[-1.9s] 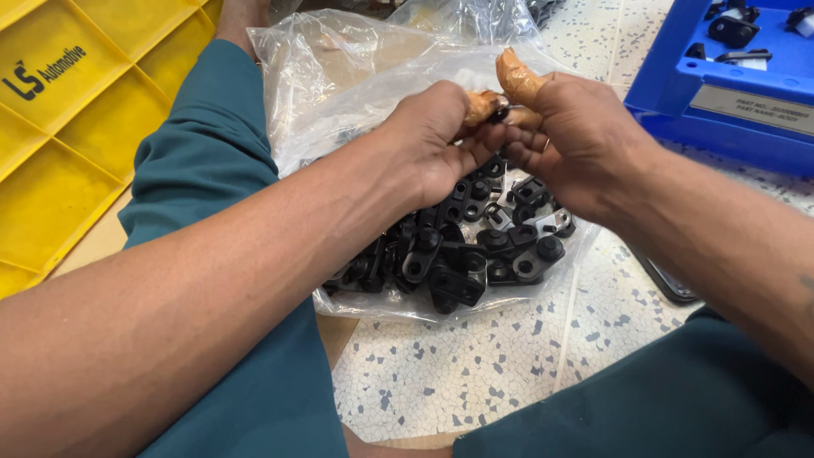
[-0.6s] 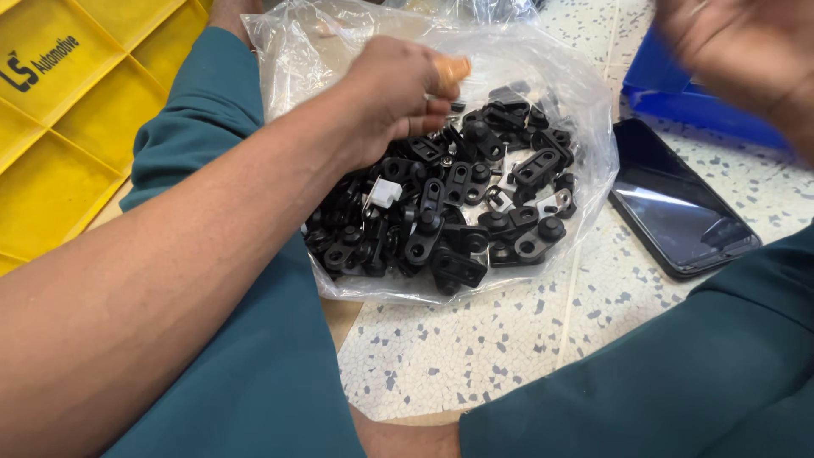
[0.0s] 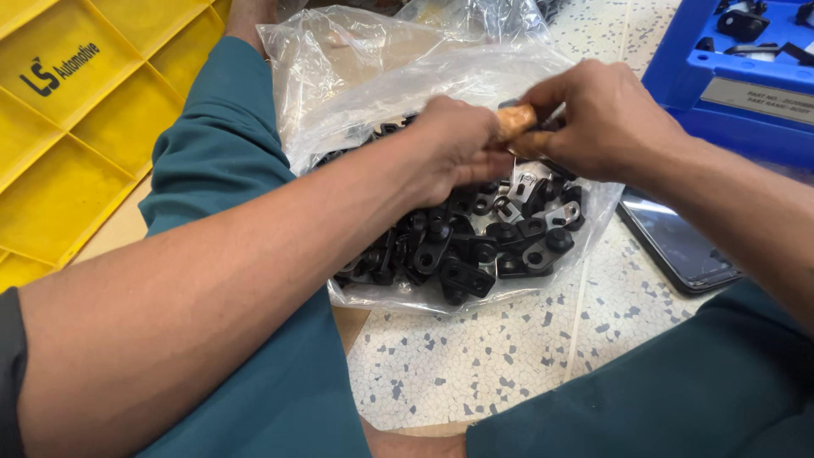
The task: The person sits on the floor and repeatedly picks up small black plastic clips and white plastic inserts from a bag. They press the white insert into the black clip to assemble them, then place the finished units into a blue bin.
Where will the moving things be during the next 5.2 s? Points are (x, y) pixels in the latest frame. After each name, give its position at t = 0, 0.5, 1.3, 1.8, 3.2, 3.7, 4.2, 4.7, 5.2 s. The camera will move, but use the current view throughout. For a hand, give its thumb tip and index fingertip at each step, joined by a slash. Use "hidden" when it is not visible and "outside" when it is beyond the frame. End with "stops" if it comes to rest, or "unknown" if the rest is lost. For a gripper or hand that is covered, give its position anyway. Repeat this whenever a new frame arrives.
black plastic clip: (507, 107) (422, 82) (480, 80) (477, 82) (498, 50) (512, 86) (514, 107) (510, 100) (530, 98)
white insert with metal tab: (523, 188) (523, 187) (495, 102) (501, 93) (529, 56) (531, 80) (534, 67) (526, 80) (535, 70)
left hand: (508, 133)/(503, 132) (421, 57)/(431, 69) (456, 92)/(460, 84) (458, 91)/(465, 82) (489, 83)/(504, 56) (495, 79)/(504, 83) (494, 92)/(506, 78) (504, 79)/(514, 78) (508, 81)/(525, 81)
right hand: (521, 156)/(520, 118) (553, 198)/(508, 187) (528, 93)/(509, 91) (522, 89)/(514, 86) (533, 70)/(521, 56) (550, 95)/(534, 86) (555, 87)/(532, 71) (552, 70)/(527, 69) (545, 61)/(527, 56)

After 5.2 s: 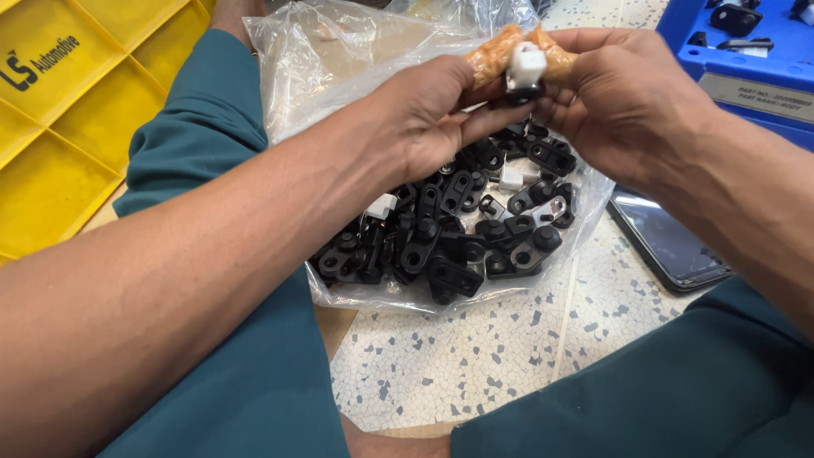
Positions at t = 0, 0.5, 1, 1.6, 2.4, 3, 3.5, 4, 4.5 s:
black plastic clip: (521, 93) (528, 112) (520, 138) (502, 94) (536, 111) (539, 113) hidden hidden hidden
white insert with metal tab: (527, 65) (538, 89) (526, 111) (519, 95) (510, 72) (516, 74) hidden hidden hidden
black plastic clip: hidden hidden hidden hidden hidden hidden hidden (432, 104) (427, 45)
left hand: (499, 75)/(517, 76) (518, 73)/(533, 79) (511, 88)/(520, 104) (492, 90)/(502, 88) (520, 95)/(538, 101) (526, 106)/(532, 110) (525, 177)/(519, 154) (448, 86)/(450, 94) (427, 43)/(433, 38)
right hand: (536, 56)/(518, 50) (538, 49)/(520, 48) (523, 55)/(507, 83) (522, 43)/(505, 79) (526, 69)/(510, 65) (535, 44)/(505, 56) (621, 3)/(590, 18) (502, 226)/(498, 194) (491, 110)/(478, 104)

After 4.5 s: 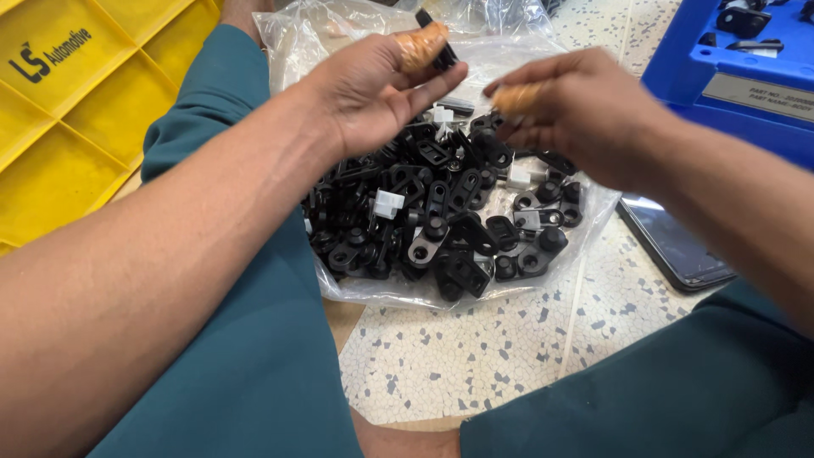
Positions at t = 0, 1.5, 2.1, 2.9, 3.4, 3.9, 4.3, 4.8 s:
black plastic clip: (438, 43) (512, 63) (507, 85) (525, 100) (527, 108) (521, 136) (498, 63) (526, 91)
white insert with metal tab: hidden (537, 51) (527, 47) (521, 75) (534, 84) (528, 111) (513, 47) (501, 54)
left hand: (438, 41)/(444, 36) (477, 78)/(483, 71) (490, 82)/(505, 54) (503, 76)/(522, 75) (514, 69)/(529, 76) (520, 91)/(524, 102) (502, 40)/(509, 70) (508, 81)/(523, 74)
right hand: (501, 109)/(487, 103) (539, 71)/(536, 56) (549, 81)/(533, 57) (531, 57)/(518, 53) (544, 32)/(523, 54) (526, 60)/(509, 70) (542, 60)/(527, 64) (533, 49)/(528, 57)

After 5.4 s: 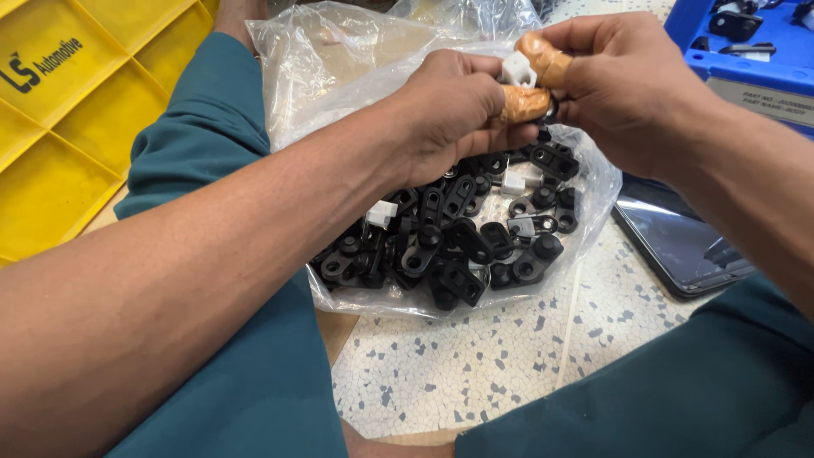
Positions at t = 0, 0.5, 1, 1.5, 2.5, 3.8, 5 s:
black plastic clip: (546, 111) (524, 93) (543, 99) hidden hidden hidden hidden
white insert with metal tab: (518, 70) (492, 53) (516, 66) hidden hidden hidden hidden
black plastic clip: hidden hidden hidden hidden (449, 94) (474, 69) (493, 76)
white insert with metal tab: (523, 225) (523, 225) (523, 225) (523, 225) (525, 91) (519, 60) (519, 64)
left hand: (521, 100)/(536, 101) (500, 79)/(513, 79) (518, 100)/(541, 91) (469, 134)/(468, 116) (440, 86)/(457, 89) (488, 91)/(497, 76) (480, 75)/(484, 92)

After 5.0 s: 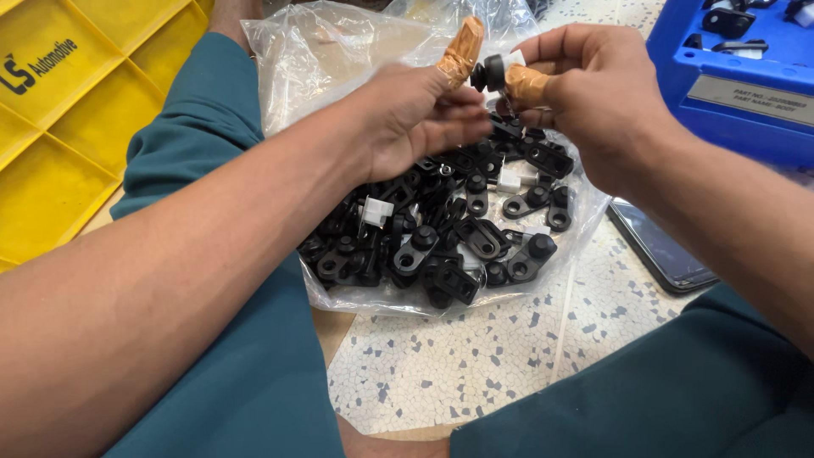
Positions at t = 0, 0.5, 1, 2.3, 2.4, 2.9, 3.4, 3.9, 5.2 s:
black plastic clip: (488, 74) (496, 105) (501, 80) (497, 81) (493, 80) (502, 123) (527, 98) (524, 115) (508, 105)
white insert with metal tab: (513, 62) (509, 69) (514, 51) (505, 36) (501, 33) (510, 98) (536, 73) (529, 88) (479, 72)
left hand: (475, 74)/(480, 90) (476, 101)/(493, 76) (488, 64)/(499, 75) (477, 65)/(490, 34) (476, 54)/(486, 26) (495, 86)/(507, 94) (507, 72)/(523, 74) (509, 79)/(520, 87) (498, 87)/(517, 88)
right hand: (521, 86)/(511, 62) (531, 98)/(516, 68) (513, 61)/(518, 42) (536, 74)/(521, 54) (534, 79)/(516, 59) (533, 61)/(525, 50) (542, 66)/(529, 53) (531, 42)/(512, 46) (513, 67)/(508, 77)

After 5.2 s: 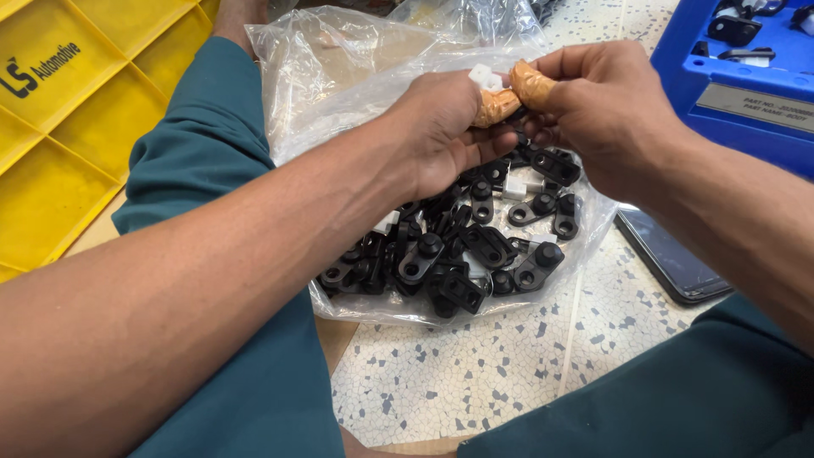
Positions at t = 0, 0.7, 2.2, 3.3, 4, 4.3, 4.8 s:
white insert with metal tab: (486, 79) (503, 71) hidden hidden hidden hidden hidden
black plastic clip: hidden hidden hidden (432, 88) (484, 70) (491, 59) (500, 60)
white insert with metal tab: (543, 239) (543, 239) (543, 239) hidden (534, 63) (533, 79) (527, 64)
left hand: (504, 94)/(523, 96) (508, 96)/(530, 101) (517, 132)/(524, 109) (419, 80)/(441, 81) (496, 106)/(492, 78) (491, 100)/(490, 83) (490, 81)/(502, 70)
right hand: (520, 74)/(514, 84) (543, 88)/(530, 82) outside (530, 245)/(519, 228) (541, 73)/(537, 34) (528, 98)/(521, 66) (537, 74)/(526, 60)

